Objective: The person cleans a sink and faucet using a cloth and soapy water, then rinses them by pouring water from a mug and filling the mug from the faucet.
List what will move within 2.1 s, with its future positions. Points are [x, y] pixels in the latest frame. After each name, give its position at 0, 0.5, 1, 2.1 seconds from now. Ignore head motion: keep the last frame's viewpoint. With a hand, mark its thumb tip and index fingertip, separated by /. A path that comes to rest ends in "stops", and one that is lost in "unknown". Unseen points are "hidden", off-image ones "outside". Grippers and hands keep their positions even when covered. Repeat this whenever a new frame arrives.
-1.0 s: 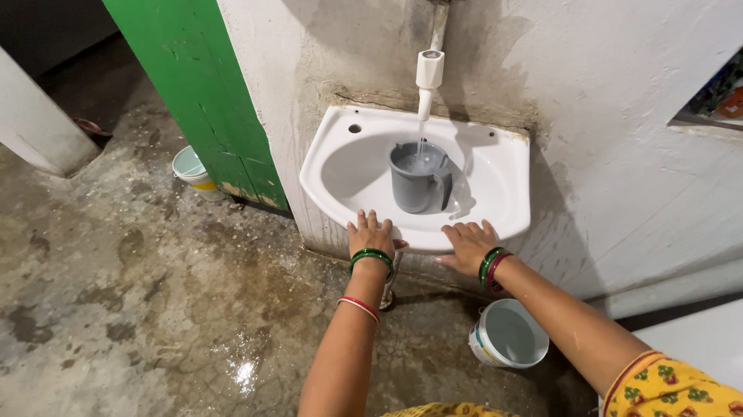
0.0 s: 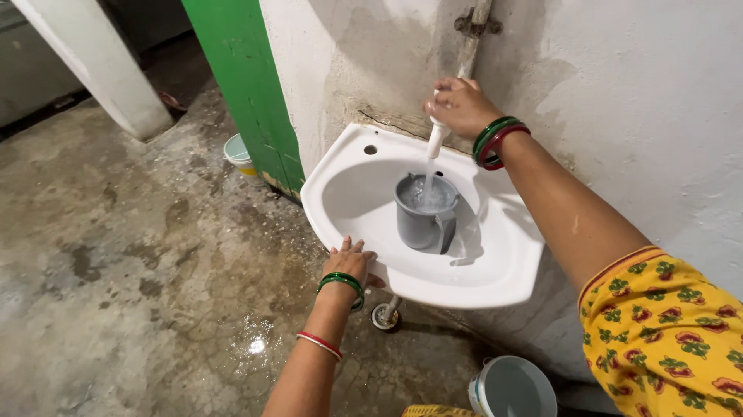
right hand: [435, 101]/[433, 96] [446, 102]/[428, 96] [447, 105]/[428, 91] [432, 120]/[429, 105]

